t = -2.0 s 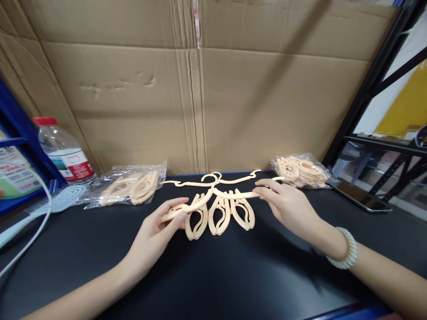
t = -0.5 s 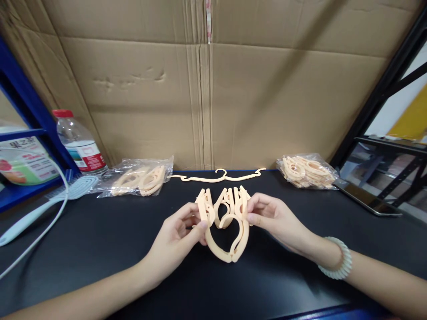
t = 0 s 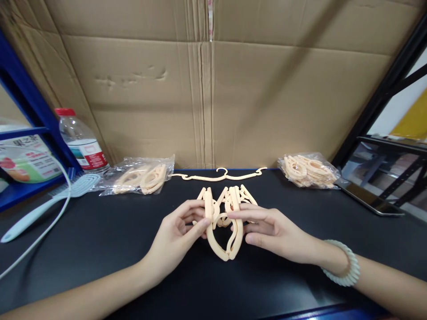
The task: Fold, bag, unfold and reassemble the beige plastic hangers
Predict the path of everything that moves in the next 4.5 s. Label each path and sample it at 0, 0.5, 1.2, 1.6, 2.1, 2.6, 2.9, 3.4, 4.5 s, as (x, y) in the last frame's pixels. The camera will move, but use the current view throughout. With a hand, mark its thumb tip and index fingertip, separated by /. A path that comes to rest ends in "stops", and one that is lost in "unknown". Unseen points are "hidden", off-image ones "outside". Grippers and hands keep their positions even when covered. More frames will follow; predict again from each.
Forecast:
beige folding hanger: (224, 227) (224, 226) (236, 222) (268, 200) (265, 201) (261, 195) stops
left hand: (211, 219)/(211, 206) (213, 221)/(213, 208) (214, 232)/(221, 207) (211, 240)/(227, 220) (215, 252)/(226, 220) (218, 256)/(225, 215) (217, 249)/(224, 211) (210, 250)/(228, 242) (204, 230)/(215, 223)
right hand: (245, 241)/(226, 214) (246, 245)/(228, 222) (254, 225)/(235, 212) (263, 191)/(264, 196) (263, 226)/(253, 195) unknown

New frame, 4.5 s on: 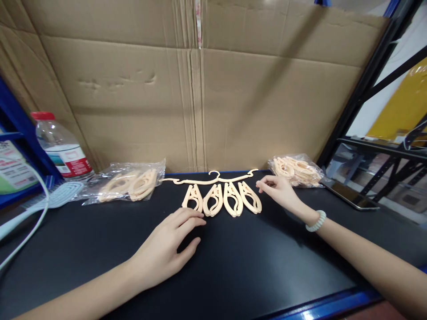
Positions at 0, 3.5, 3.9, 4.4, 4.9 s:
beige folding hanger: (217, 180) (217, 180) (217, 180) (216, 179) (229, 146)
left hand: (196, 236)/(207, 228) (200, 236)/(207, 224) (196, 232)/(205, 225) (193, 231)/(202, 224) (190, 220)/(196, 211)
right hand: (258, 182)/(260, 192) (358, 168)/(357, 166) (273, 162)/(265, 162) (243, 174)/(241, 177) (263, 155)/(261, 157)

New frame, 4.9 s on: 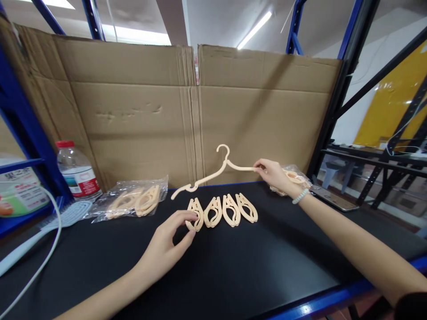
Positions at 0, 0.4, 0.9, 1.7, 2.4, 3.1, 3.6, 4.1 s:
beige folding hanger: (225, 163) (216, 178) (215, 187) (210, 197) (216, 201) (214, 233) stops
left hand: (195, 229)/(199, 221) (185, 212)/(179, 204) (186, 214)/(175, 200) (194, 221)/(191, 212) (193, 220)/(187, 209) (207, 233)/(206, 231) (204, 233)/(202, 224) (204, 233)/(205, 222)
right hand: (256, 169)/(254, 170) (250, 194)/(246, 193) (252, 194)/(249, 195) (252, 199)/(245, 199) (248, 200)/(243, 194) (231, 232)/(236, 232) (232, 245)/(215, 229) (234, 259)/(216, 231)

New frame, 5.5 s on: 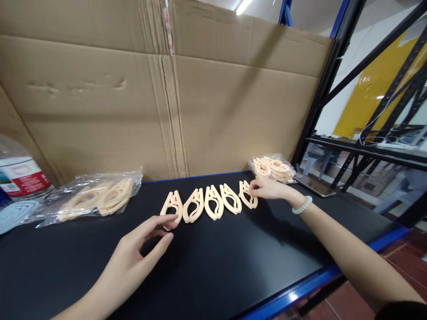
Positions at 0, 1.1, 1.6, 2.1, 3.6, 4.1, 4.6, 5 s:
beige folding hanger: (171, 209) (168, 203) (166, 191) stops
beige folding hanger: (193, 206) (189, 202) (185, 188) stops
beige folding hanger: (213, 203) (208, 200) (201, 186) stops
beige folding hanger: (231, 199) (223, 194) (216, 183) stops
beige folding hanger: (248, 195) (241, 193) (231, 182) (230, 182) (230, 182) (230, 182) (231, 181) (232, 185)
clear plastic bag: (90, 196) (90, 196) (90, 196) (86, 197) (207, 244) (203, 244) (205, 239) (205, 239)
left hand: (172, 235)/(176, 220) (186, 256)/(190, 216) (179, 215)/(183, 197) (119, 201)/(127, 197) unknown
right hand: (248, 191)/(251, 195) (211, 225)/(207, 202) (201, 198)/(201, 184) (212, 201)/(210, 197) (224, 203)/(226, 205) (213, 213)/(209, 209) (249, 187)/(224, 181) (235, 189)/(226, 185)

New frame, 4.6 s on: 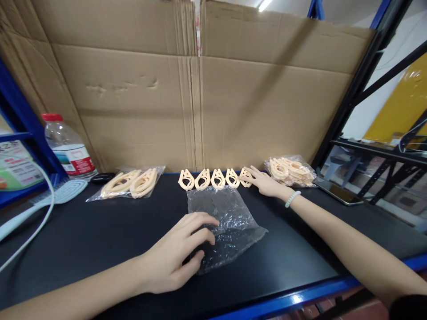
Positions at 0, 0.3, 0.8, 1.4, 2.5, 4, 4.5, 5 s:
beige folding hanger: (246, 178) (247, 182) (248, 182) (250, 184) (232, 219) (219, 200) (224, 210) (224, 210)
clear plastic bag: (223, 227) (223, 227) (223, 227) (221, 222) hidden (204, 220) (209, 229) (208, 231)
left hand: (198, 251)/(214, 250) (199, 246)/(218, 248) (198, 245)/(223, 232) (199, 248)/(226, 231) unknown
right hand: (264, 185)/(239, 177) (250, 186)/(241, 181) unknown

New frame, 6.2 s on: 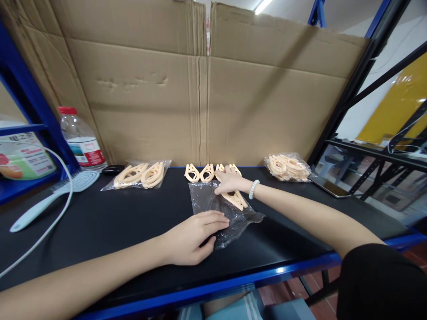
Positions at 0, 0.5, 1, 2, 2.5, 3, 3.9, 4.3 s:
beige folding hanger: (220, 171) (220, 171) (220, 171) (220, 171) (220, 171) (220, 171) (240, 177) (259, 186)
beige folding hanger: (234, 170) (234, 172) (253, 179) (235, 228) (205, 199) (204, 194) stops
left hand: (215, 239)/(234, 228) (213, 238)/(233, 226) (218, 234)/(235, 219) (217, 219)/(230, 214) (215, 215)/(225, 213) stops
right hand: (216, 195)/(214, 173) (234, 166)/(224, 161) (264, 181)/(255, 180) (245, 254)/(232, 253) (216, 232)/(212, 225) (220, 225)/(225, 228) (252, 178)/(245, 178) (279, 184)/(274, 182)

